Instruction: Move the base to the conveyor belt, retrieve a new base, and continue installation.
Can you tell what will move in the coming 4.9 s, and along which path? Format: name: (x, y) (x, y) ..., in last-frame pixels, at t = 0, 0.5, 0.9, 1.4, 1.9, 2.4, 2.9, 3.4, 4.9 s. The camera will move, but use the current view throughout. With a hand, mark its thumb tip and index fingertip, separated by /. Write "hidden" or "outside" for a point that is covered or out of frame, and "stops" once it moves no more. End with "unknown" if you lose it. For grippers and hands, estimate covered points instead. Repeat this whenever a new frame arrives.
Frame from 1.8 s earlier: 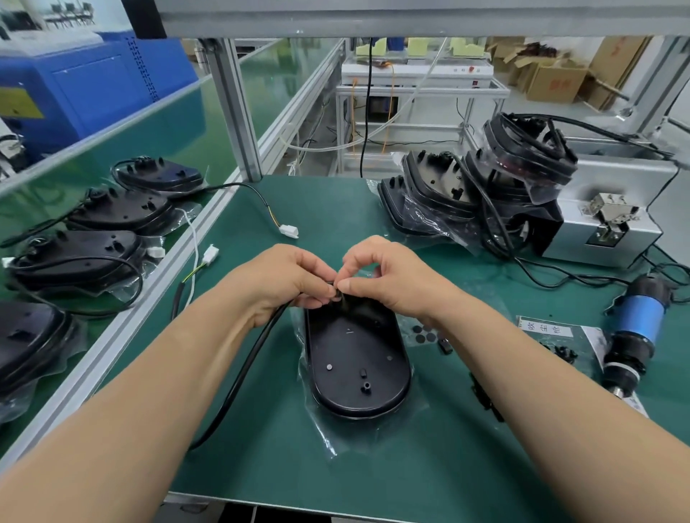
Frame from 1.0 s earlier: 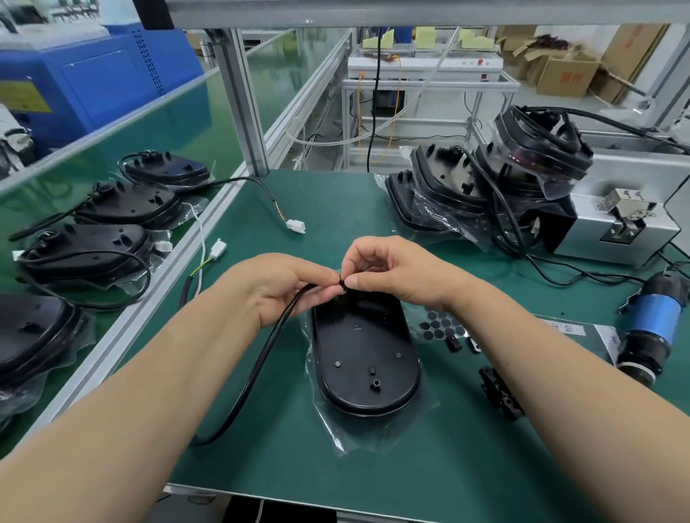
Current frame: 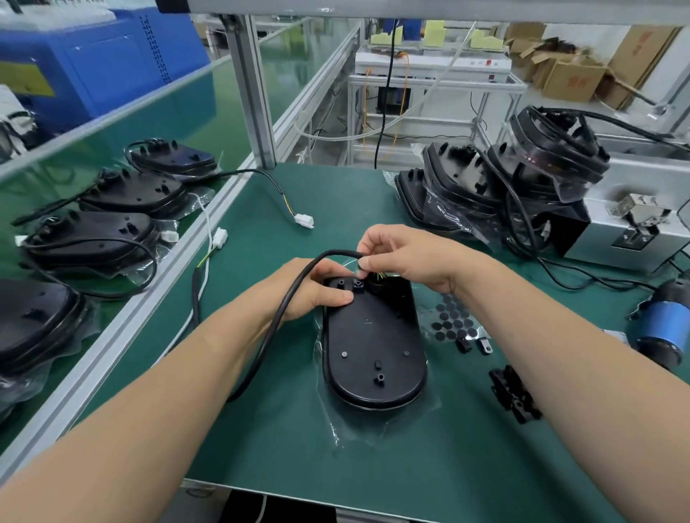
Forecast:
blue electric screwdriver: (667, 324) (667, 324) (667, 324) (667, 324) (667, 324) (667, 324) (667, 324) (667, 324) (411, 132)
left hand: (355, 300)/(361, 280) (354, 296)/(354, 277) (352, 295)/(345, 282) (350, 293)/(345, 279) (362, 282)/(361, 272) (356, 291)/(359, 271) (359, 283)/(354, 275) stops
right hand: (360, 267)/(361, 263) (357, 275)/(357, 271) (359, 278)/(361, 273) (361, 280)/(365, 273) (359, 281)/(368, 271) (351, 278)/(359, 270) (351, 275)/(360, 253) (585, 249)/(635, 288) (408, 109)/(397, 138)

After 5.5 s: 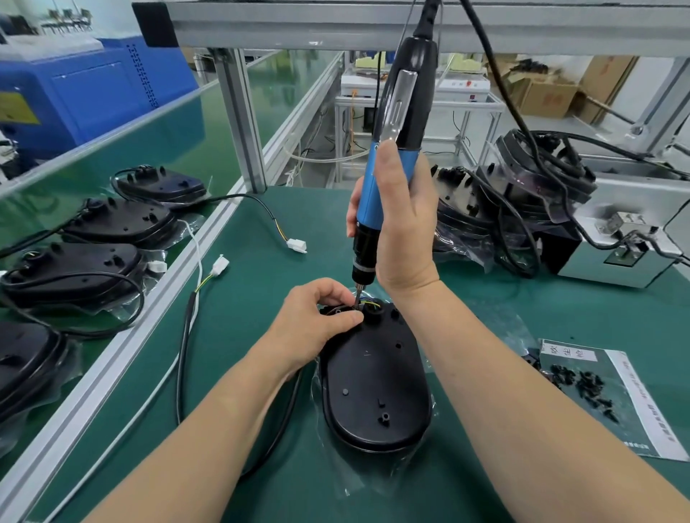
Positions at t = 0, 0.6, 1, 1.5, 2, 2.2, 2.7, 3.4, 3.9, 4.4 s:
blue electric screwdriver: (389, 173) (395, 168) (385, 169) (392, 172) (400, 172) stops

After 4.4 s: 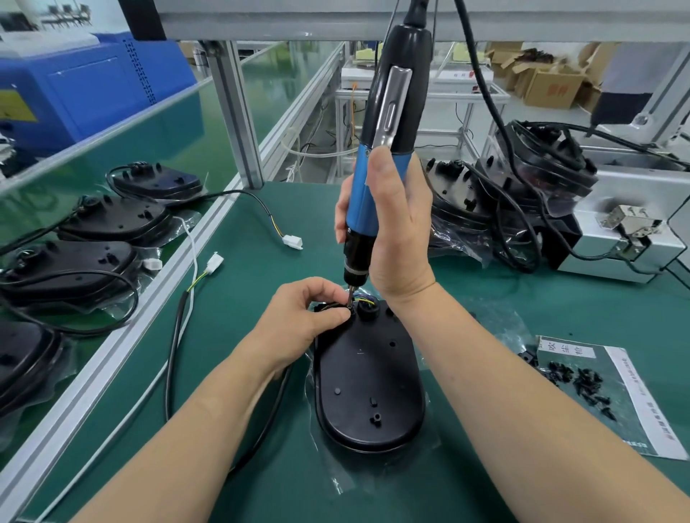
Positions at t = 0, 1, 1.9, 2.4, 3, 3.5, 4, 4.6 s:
blue electric screwdriver: (382, 164) (357, 164) (380, 169) (405, 167) (396, 173) (388, 170) (617, 236) (648, 330)
left hand: (346, 313)/(346, 303) (348, 312)/(346, 302) (346, 306)/(360, 302) (351, 308)/(354, 307) (348, 313)/(356, 307) (349, 310)/(361, 310) (346, 317)/(354, 310) (366, 324)/(375, 319)
right hand: (368, 146)/(361, 170) (330, 151)/(340, 174) (354, 154)/(356, 170) (388, 146)/(375, 174) (378, 149)/(370, 175) (376, 146)/(373, 168) (628, 175)/(598, 210) (606, 309)/(648, 326)

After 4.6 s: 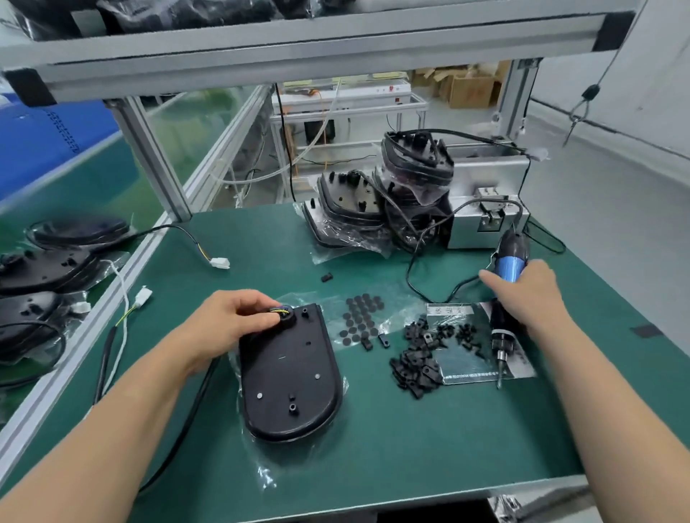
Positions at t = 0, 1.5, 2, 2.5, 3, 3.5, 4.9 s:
black oval base with cable: (288, 370) (300, 378) (300, 378) (300, 378) (300, 378) (286, 371) (289, 372)
left hand: (279, 321)/(285, 315) (361, 292)/(362, 287) (356, 287)/(356, 284) (356, 285)/(352, 280) (357, 285)/(353, 284) (295, 304)/(293, 296) (299, 334)/(293, 307)
right hand: (478, 272)/(514, 280) (380, 283)/(374, 271) (361, 283)/(358, 278) (361, 283)/(367, 284) (364, 280)/(367, 286) (311, 327)/(311, 332) (306, 332)/(312, 337)

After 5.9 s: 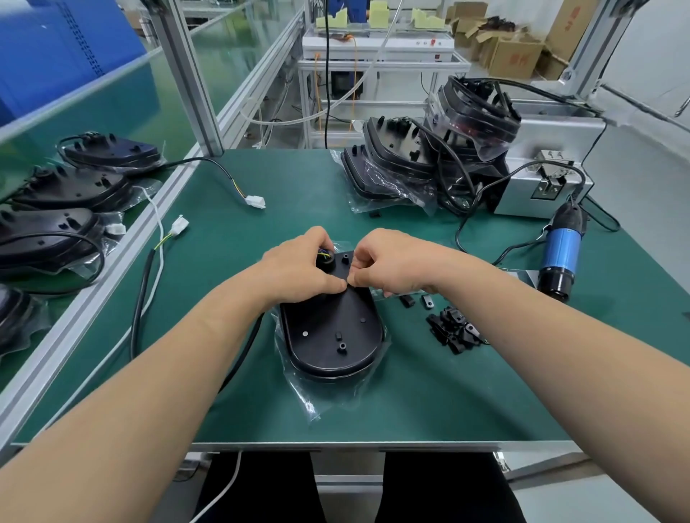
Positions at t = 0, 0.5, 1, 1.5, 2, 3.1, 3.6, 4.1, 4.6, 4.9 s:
black oval base with cable: (330, 315) (331, 318) (330, 317) (329, 316) (323, 312) outside outside stops
black oval base with cable: (479, 108) (479, 108) (479, 108) (479, 108) (479, 108) (479, 108) (479, 108) (479, 104) (475, 103) (483, 84)
white cable: (151, 293) (151, 293) (151, 293) (151, 293) (151, 293) (173, 258) (215, 189) stops
left hand: (348, 283)/(334, 254) (349, 285)/(334, 257) (319, 284)/(333, 258) (294, 308)/(245, 270) (180, 283)/(178, 281) outside (213, 123)/(199, 111) (446, 90)/(432, 105) (470, 104)/(462, 110) (461, 102)/(466, 66)
right hand: (349, 278)/(356, 284) (354, 275)/(356, 279) (338, 285)/(362, 273) (369, 260)/(364, 242) (320, 291)/(361, 273) (165, 226)/(157, 216) (255, 173)/(249, 167) (501, 105)/(520, 89) (499, 110)/(490, 114) (504, 105)/(505, 88)

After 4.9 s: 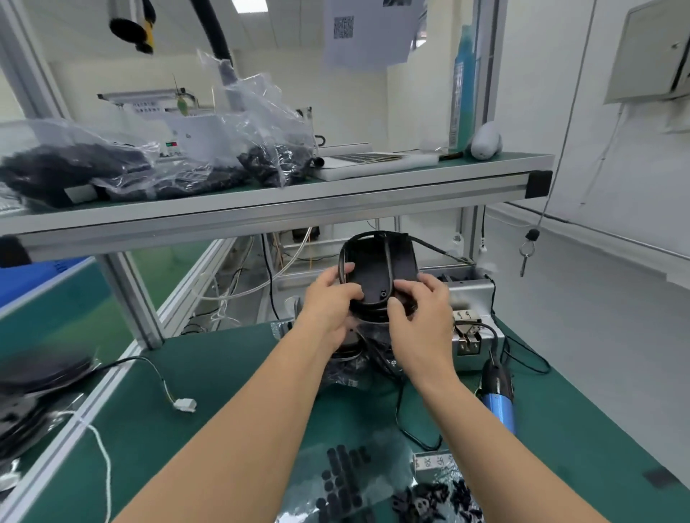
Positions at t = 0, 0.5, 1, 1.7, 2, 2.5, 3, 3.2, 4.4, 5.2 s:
black oval base with cable: (378, 274) (306, 395) outside outside outside outside outside outside outside outside
small black cable clip: hidden hidden hidden hidden hidden hidden (219, 482) (214, 484) (226, 487) (225, 497)
left hand: (360, 296)/(358, 267) (253, 453)/(255, 399) outside outside outside outside (226, 506)/(226, 461) (221, 494)/(215, 472) (202, 503)/(212, 497) (205, 490)/(208, 492)
right hand: (393, 298)/(392, 283) (320, 338)/(352, 276) (194, 510)/(212, 429) (220, 446)/(208, 444) (328, 503)/(331, 488) outside/(333, 515) (213, 471)/(223, 469) (206, 472)/(224, 468) (240, 477)/(225, 476) (240, 479)/(216, 475)

